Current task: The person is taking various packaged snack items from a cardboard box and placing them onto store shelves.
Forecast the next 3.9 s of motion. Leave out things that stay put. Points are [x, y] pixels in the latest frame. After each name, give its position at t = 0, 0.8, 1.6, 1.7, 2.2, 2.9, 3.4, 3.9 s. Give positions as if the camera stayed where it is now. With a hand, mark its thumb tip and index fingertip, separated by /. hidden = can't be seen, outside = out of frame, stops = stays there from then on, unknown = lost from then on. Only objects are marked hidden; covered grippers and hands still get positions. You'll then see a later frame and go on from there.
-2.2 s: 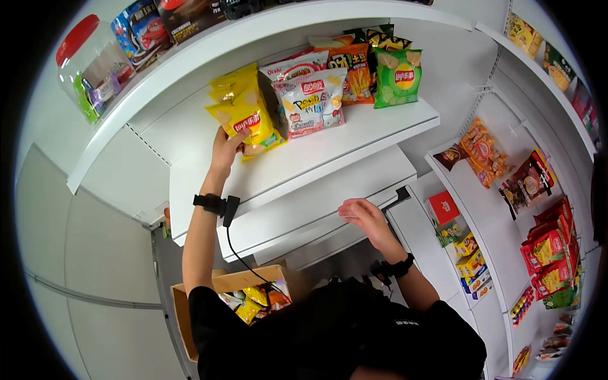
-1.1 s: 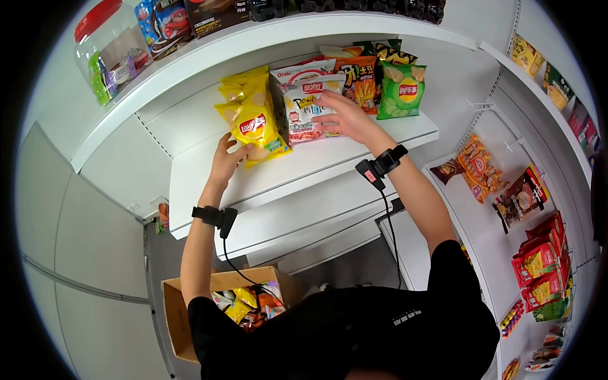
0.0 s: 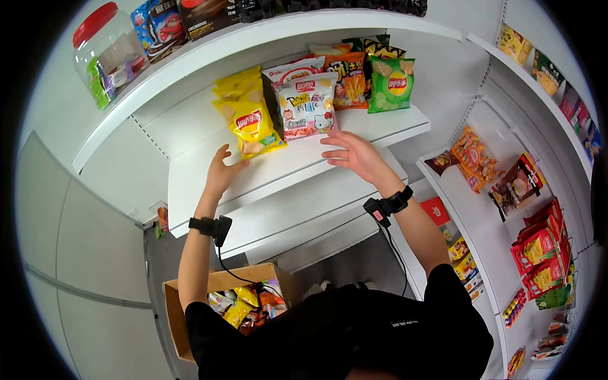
left hand: [246, 163]/[227, 146] [304, 350]/[300, 338] outside outside [205, 360]/[210, 357] [204, 312]/[209, 315] [228, 313]/[232, 312] [231, 317]/[234, 315]
right hand: [342, 134]/[329, 135] [377, 290]/[364, 294] [286, 351]/[279, 353] [287, 350]/[280, 351] [280, 341]/[276, 343] [271, 348]/[265, 347] [270, 361]/[266, 355] [266, 362]/[262, 355]

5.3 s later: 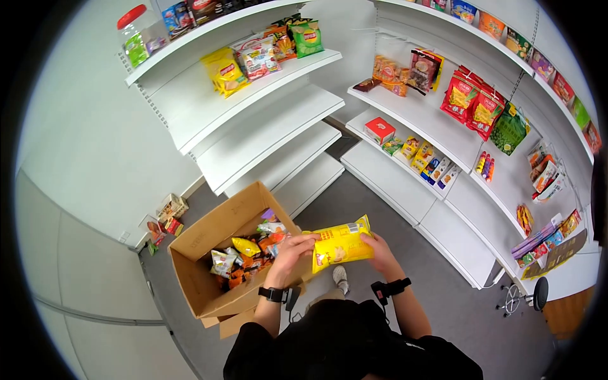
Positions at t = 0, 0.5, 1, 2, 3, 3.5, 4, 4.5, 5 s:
yellow Lay's chip bag: [341, 244] [370, 180] [350, 138] [216, 70] [195, 82] stops
left hand: [311, 240]/[318, 236] [349, 170]/[348, 167] [329, 136]/[325, 128] [219, 80]/[212, 81] [198, 89]/[192, 91] [196, 95]/[184, 104] [276, 174]/[271, 179] [276, 250]/[271, 254] [264, 309]/[263, 308]
right hand: [363, 235]/[356, 232] [390, 177]/[383, 178] [364, 133]/[357, 138] [328, 106]/[321, 116] [298, 107]/[291, 116] [309, 111]/[303, 120] [342, 135]/[338, 144] [319, 186]/[318, 196] [306, 224]/[302, 236]

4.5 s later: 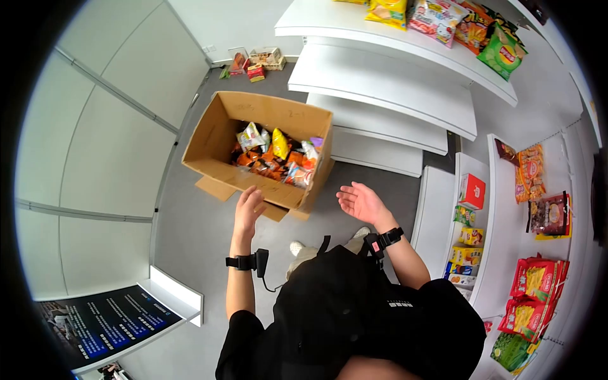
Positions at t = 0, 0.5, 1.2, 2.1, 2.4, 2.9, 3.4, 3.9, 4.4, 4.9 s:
yellow Lay's chip bag: [280, 143] [280, 143] [280, 143] [280, 143] [282, 147] [275, 143] [273, 155] [305, 182] [398, 175] [350, 56]
left hand: [256, 192]/[256, 187] [211, 216]/[216, 212] [222, 152]/[227, 154] [285, 137]/[283, 135] [279, 139]/[279, 138] [255, 132]/[261, 132] [240, 157]/[249, 154] [263, 176]/[271, 156] [389, 186]/[397, 157] [357, 59]/[355, 51]
right hand: [355, 183]/[344, 189] [313, 194]/[302, 197] [325, 162]/[313, 169] [329, 158]/[314, 166] [327, 160]/[314, 166] [320, 156]/[310, 169] [285, 165]/[290, 159] [318, 194]/[327, 178] [421, 189]/[434, 162] [461, 173]/[453, 166]

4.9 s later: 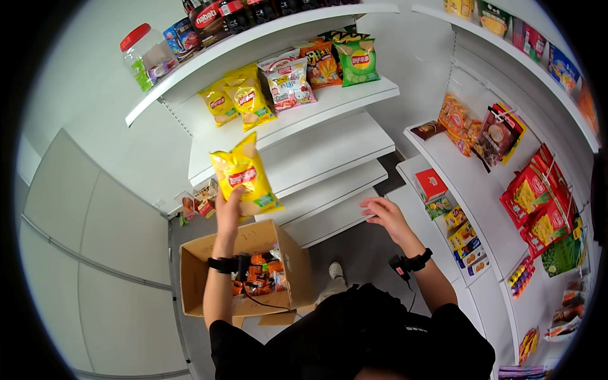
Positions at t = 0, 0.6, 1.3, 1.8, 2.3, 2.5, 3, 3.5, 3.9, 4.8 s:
yellow Lay's chip bag: [244, 178] [208, 113] [218, 108] [221, 113] stops
left hand: [239, 188]/[237, 179] [206, 118]/[205, 116] [217, 111]/[215, 109] [212, 120]/[206, 121] [217, 198]/[211, 196] [213, 236]/[211, 233] [190, 304]/[188, 299] [200, 310]/[206, 307] [229, 273]/[232, 276] [282, 276]/[285, 279]
right hand: [372, 204]/[366, 202] [355, 160]/[350, 161] [342, 154]/[338, 155] [344, 159]/[340, 160] [353, 208]/[347, 210] [347, 230]/[341, 232] [293, 268]/[290, 270] [280, 280]/[289, 283] [277, 258]/[285, 267] [271, 254]/[271, 268]

